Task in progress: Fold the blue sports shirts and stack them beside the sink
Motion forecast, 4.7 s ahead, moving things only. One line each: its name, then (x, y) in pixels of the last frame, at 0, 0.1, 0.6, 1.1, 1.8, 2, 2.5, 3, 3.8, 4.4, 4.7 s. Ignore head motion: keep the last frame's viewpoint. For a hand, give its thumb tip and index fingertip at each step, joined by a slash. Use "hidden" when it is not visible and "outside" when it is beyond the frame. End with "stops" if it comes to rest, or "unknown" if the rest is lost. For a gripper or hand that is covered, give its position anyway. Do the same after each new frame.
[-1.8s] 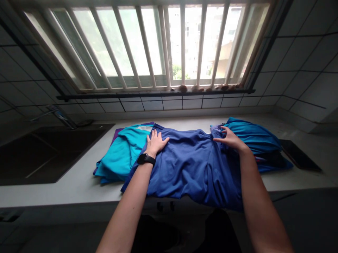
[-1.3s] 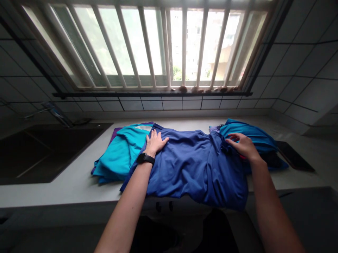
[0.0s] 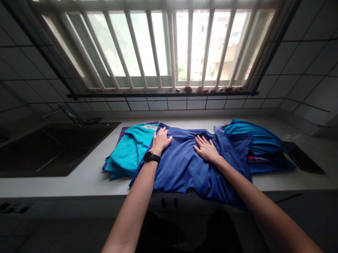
dark blue sports shirt with striped trim: (193, 163) (192, 164) (191, 162) (189, 165) (189, 167) (189, 167) (190, 180) (187, 161) (185, 161) (186, 163) (188, 171)
left hand: (171, 136)/(169, 131) (171, 141)/(170, 138) (146, 172)/(138, 170) (144, 127)/(147, 124) (161, 201)/(178, 198) (174, 202)/(187, 200) (155, 179)/(157, 165) (164, 151)/(156, 157) (170, 158)/(171, 150) (166, 195)/(175, 178) (157, 182)/(168, 172)
right hand: (193, 146)/(194, 138) (193, 145)/(196, 137) (194, 147)/(200, 140) (193, 160)/(201, 155) (242, 193)/(222, 180) (235, 191)/(216, 184) (228, 168)/(221, 165) (204, 155)/(203, 143) (198, 175)/(195, 162) (232, 185)/(217, 178) (215, 221)/(204, 210)

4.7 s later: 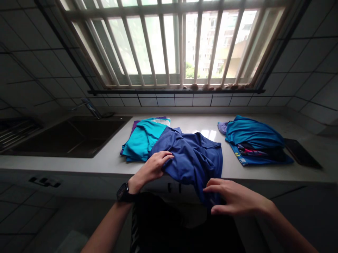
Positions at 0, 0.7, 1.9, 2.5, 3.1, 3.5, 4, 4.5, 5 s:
dark blue sports shirt with striped trim: (191, 158) (197, 153) (194, 139) (198, 137) (194, 140) (193, 144) (190, 144) (142, 139) (142, 137)
left hand: (164, 167)/(174, 159) (174, 131)/(183, 129) (178, 132)/(173, 123) (192, 138)/(191, 131) (185, 134)/(176, 129) (188, 141)/(176, 131) (181, 146)/(181, 145) (134, 143)/(127, 136) (150, 135)/(150, 131)
right hand: (212, 197)/(204, 189) (208, 152)/(207, 149) (203, 125)/(199, 116) (196, 139)/(194, 133) (207, 132)/(218, 133) (201, 135)/(211, 132) (196, 131)/(195, 130) (144, 130)/(143, 121) (150, 146)/(148, 138)

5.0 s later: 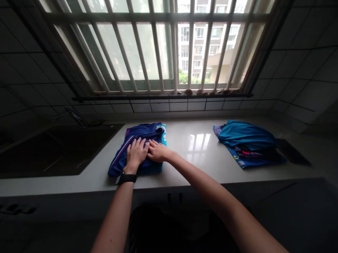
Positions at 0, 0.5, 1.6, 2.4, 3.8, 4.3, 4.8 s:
bright blue Dalian marathon shirt: (247, 135) (250, 134) (227, 137) (195, 141) (195, 142) (199, 147) (198, 147)
left hand: (146, 143)/(146, 138) (145, 143)/(142, 139) (196, 146)/(198, 148) (169, 130)/(165, 125) (175, 129)/(174, 130) (195, 143)/(193, 137) (173, 131)/(174, 134)
right hand: (147, 155)/(144, 146) (217, 135)/(215, 127) (204, 158)/(193, 155) (205, 136)/(203, 133) (208, 133)/(205, 132) (203, 137)/(202, 136) (207, 131)/(207, 144)

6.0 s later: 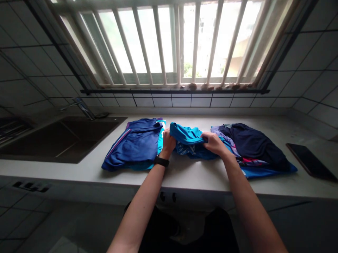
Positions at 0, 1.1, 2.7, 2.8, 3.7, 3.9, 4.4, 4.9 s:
bright blue Dalian marathon shirt: (191, 141) (195, 139) (199, 151) (199, 150) (191, 149) (191, 149) (187, 152) (185, 153)
left hand: (175, 130)/(173, 136) (170, 126)/(172, 127) unknown
right hand: (204, 141)/(200, 139) (223, 126)/(223, 128) (228, 137)/(220, 140) (222, 132)/(217, 137) (218, 136)/(212, 134) (203, 168)/(194, 153) (219, 144)/(218, 147) (222, 156)/(233, 160)

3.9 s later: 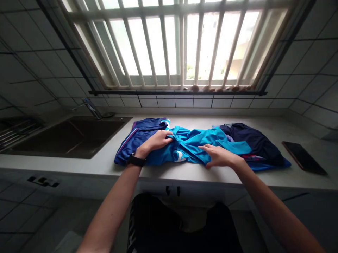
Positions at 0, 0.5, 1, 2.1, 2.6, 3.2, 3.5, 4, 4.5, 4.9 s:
bright blue Dalian marathon shirt: (194, 145) (192, 147) (190, 148) (198, 150) (195, 153) (198, 152) (197, 151) (197, 154) (212, 154) (189, 151)
left hand: (173, 140)/(173, 143) (162, 141)/(159, 147) (157, 144)/(155, 146) (189, 165)/(189, 163) (177, 163)/(176, 163) (175, 135)/(176, 133) (176, 131)/(178, 130) (182, 159)/(176, 140) (173, 142)/(171, 146) (147, 133)/(138, 136)
right hand: (205, 163)/(197, 150) (221, 141)/(219, 143) (223, 150)/(233, 154) (232, 152)/(231, 152) (226, 158)/(238, 159) (225, 141)/(217, 138) (212, 140)/(217, 145) (218, 160)/(211, 150) (236, 128)/(237, 129) (234, 135)/(229, 133)

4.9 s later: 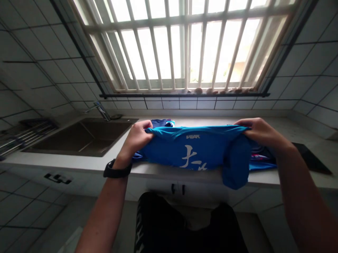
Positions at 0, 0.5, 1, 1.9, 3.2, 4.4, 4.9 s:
bright blue Dalian marathon shirt: (195, 149) (197, 150) (195, 149) (193, 149) (195, 150) (196, 157) (194, 161)
left hand: (157, 133)/(148, 135) (169, 121)/(161, 128) (174, 131)/(173, 128) (169, 127)/(167, 128) (181, 144)/(182, 145) (174, 121)/(172, 127) (168, 123)/(168, 124)
right hand: (237, 134)/(232, 133) (226, 129)/(223, 129) (214, 134)/(213, 131) (207, 136)/(203, 135) (209, 137)/(206, 132) (213, 124)/(214, 121) (210, 140)/(207, 136)

